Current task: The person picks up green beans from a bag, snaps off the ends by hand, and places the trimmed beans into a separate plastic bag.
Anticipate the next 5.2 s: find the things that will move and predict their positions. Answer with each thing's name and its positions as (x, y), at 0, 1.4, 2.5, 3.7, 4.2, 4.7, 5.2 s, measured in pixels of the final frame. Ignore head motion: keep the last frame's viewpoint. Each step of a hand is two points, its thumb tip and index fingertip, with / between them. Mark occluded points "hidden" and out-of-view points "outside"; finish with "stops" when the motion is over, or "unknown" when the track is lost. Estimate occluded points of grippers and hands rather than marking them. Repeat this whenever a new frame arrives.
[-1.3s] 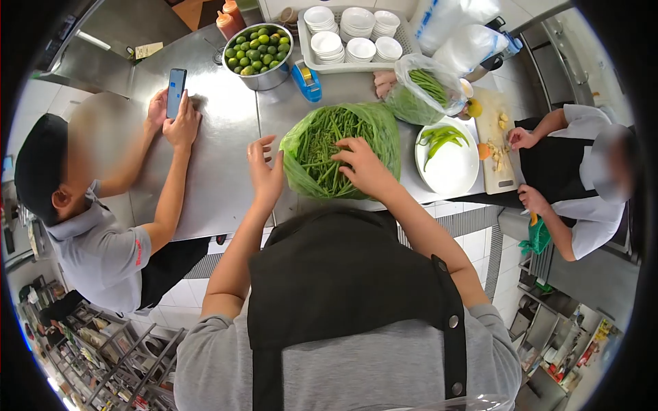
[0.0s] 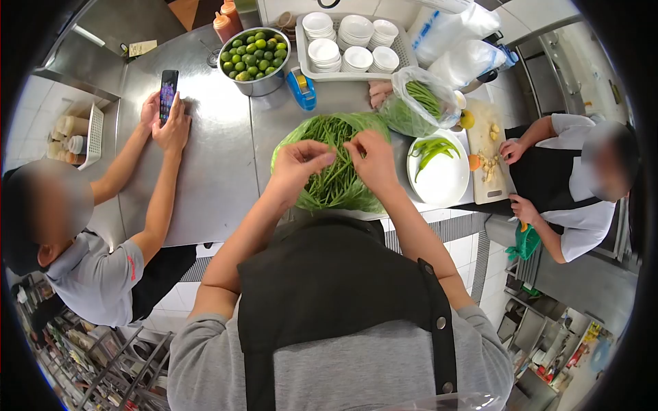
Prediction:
bunch of green beans: hidden hidden (286, 128) (326, 159) (331, 157) (305, 135) (290, 130)
left hand: (330, 156)/(331, 152) (348, 159)/(342, 159) (299, 118)/(299, 121) (347, 177)/(333, 173) (351, 165)/(351, 171) (335, 135)/(333, 138) (309, 119)/(312, 123)
right hand: (347, 143)/(354, 144) (359, 149)/(361, 150) (344, 148)/(346, 148) (354, 151)/(354, 155) (358, 150)/(359, 149) (346, 161)/(348, 159) (347, 153)/(346, 155)

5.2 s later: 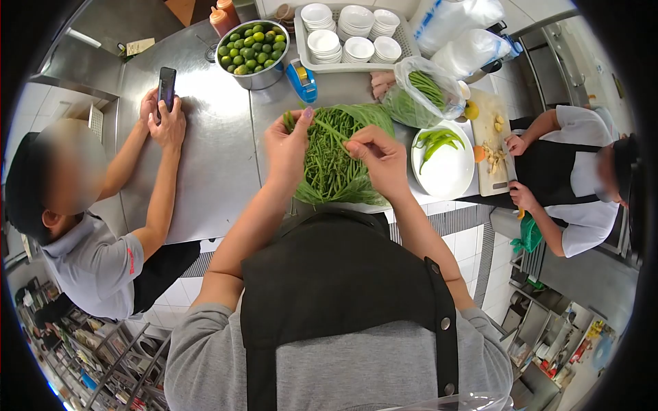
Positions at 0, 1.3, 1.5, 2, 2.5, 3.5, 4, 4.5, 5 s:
bunch of green beans: (290, 123) (312, 137) (318, 139) (301, 132) (315, 144) (272, 128) (277, 133) (300, 128) (291, 128)
left hand: (309, 111)/(312, 116) (340, 138)/(337, 136) (347, 143)/(345, 140) (334, 135)/(331, 132) (343, 155)/(336, 152) (294, 114)/(291, 115) (270, 112)/(279, 109) (332, 136)/(329, 132) (322, 125)/(323, 127)
right hand: (349, 146)/(348, 148) (340, 153)/(347, 149) (347, 135)/(351, 134) (344, 156)/(345, 155) (349, 127)/(354, 128) (330, 135)/(339, 138) (297, 155)/(293, 153) (343, 122)/(343, 122) (353, 140)/(362, 137)

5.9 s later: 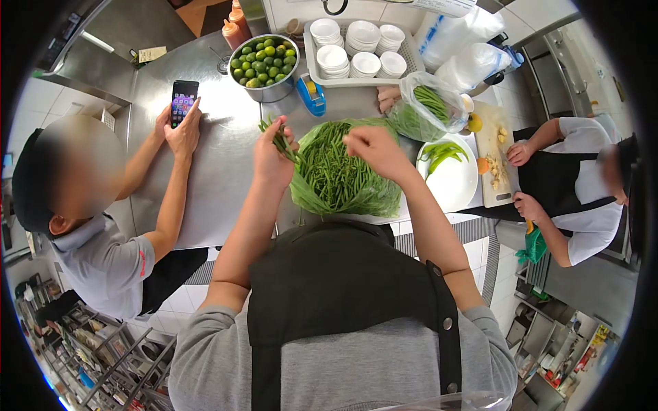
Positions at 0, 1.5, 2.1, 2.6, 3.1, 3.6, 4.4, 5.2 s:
bunch of green beans: (280, 141) (301, 138) (302, 177) (296, 161) (319, 140) (313, 145) (275, 137) (296, 159)
left hand: (278, 121)/(283, 120) (333, 135)/(329, 132) (306, 162)/(309, 157) (302, 145)/(300, 158) (340, 139)/(341, 133) (335, 150)/(335, 146) (297, 121)/(298, 116) (306, 142)/(309, 156)
right hand: (342, 146)/(353, 154) (345, 153)/(346, 158) (352, 166)/(354, 166) (339, 135)/(334, 133) (356, 147)/(358, 142) (358, 133)/(359, 133) (323, 163)/(324, 164) (333, 127)/(330, 126)

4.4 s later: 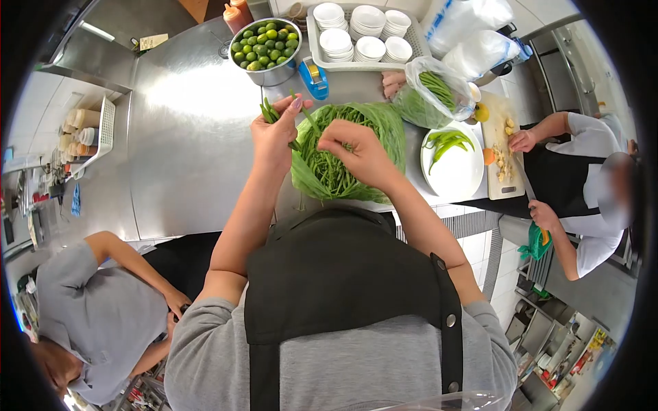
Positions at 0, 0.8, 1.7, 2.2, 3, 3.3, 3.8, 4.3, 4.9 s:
bunch of green beans: (275, 119) (295, 142) (272, 112) (270, 115) (262, 118) (258, 119) (264, 120) (265, 120) (287, 164)
single green bean: hidden hidden (317, 119) (320, 118) (303, 115) (297, 115) (302, 117) (306, 120) hidden
left hand: (297, 102)/(298, 98) (307, 125)/(310, 139) (299, 94)/(300, 89) (294, 95)/(296, 89) (290, 97)/(291, 93) (285, 98)/(284, 94) (292, 100)/(291, 96) (292, 102)/(290, 98) (280, 134)/(285, 138)
right hand: (323, 145)/(324, 146) (335, 110)/(333, 109) (350, 163)/(351, 159) (332, 136)/(337, 135) (457, 259)/(454, 227) (469, 302)/(476, 274) (485, 284)/(498, 273) (488, 323)/(508, 305) (339, 161)/(341, 158)

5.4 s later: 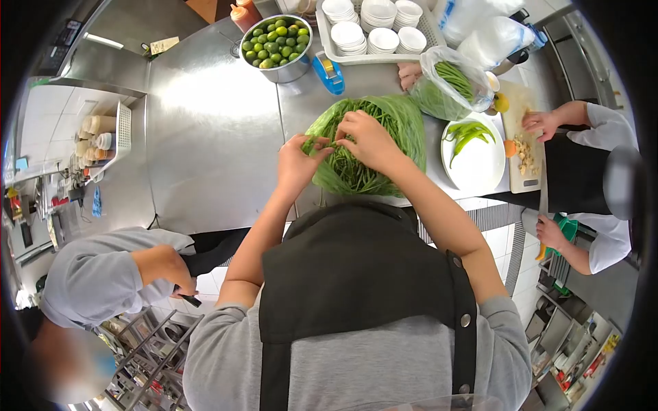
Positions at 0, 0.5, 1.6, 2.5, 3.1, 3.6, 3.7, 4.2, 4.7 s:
bunch of green beans: (311, 146) (321, 121) (313, 134) (344, 128) (315, 121) (306, 118) (302, 119) (308, 133) (315, 130)
left hand: (328, 148)/(323, 141) (348, 120)/(345, 118) (308, 109)/(311, 114) (364, 131)/(361, 122) (350, 114)/(344, 108) (335, 105)/(331, 100) (326, 104)/(325, 98) (309, 106)/(307, 125) (339, 126)/(341, 129)
right hand: (342, 143)/(345, 139) (378, 147)/(382, 150) (353, 162)/(358, 156) (372, 134)/(374, 132) (368, 140)/(367, 135) (356, 138)/(358, 136) (362, 136)/(363, 132) (348, 148)/(353, 143) (350, 123)/(353, 123)

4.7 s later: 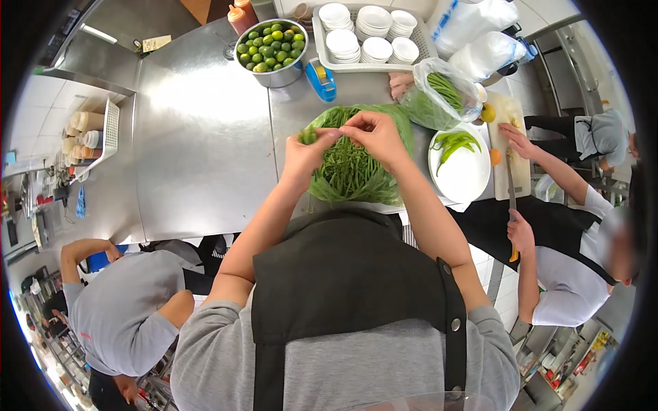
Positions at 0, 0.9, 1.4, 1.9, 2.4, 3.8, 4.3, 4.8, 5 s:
bunch of green beans: (307, 137) (328, 136) (312, 125) (297, 130) (295, 134) (342, 139) (306, 130) (296, 135) (299, 139)
left hand: (332, 133)/(333, 136) (357, 142)/(353, 138) (341, 117)/(338, 111) (316, 112)/(314, 108) (300, 106)/(298, 103) (358, 144)/(350, 137) (313, 108)/(319, 106) (302, 110)/(305, 111) (300, 115)/(307, 121)
right hand: (343, 130)/(346, 130) (372, 129)/(373, 127) (352, 143)/(354, 141) (354, 150)/(356, 148) (369, 128)/(374, 125) (360, 128)/(362, 128) (342, 167)/(343, 153) (332, 159)/(338, 156) (344, 162)/(352, 150)

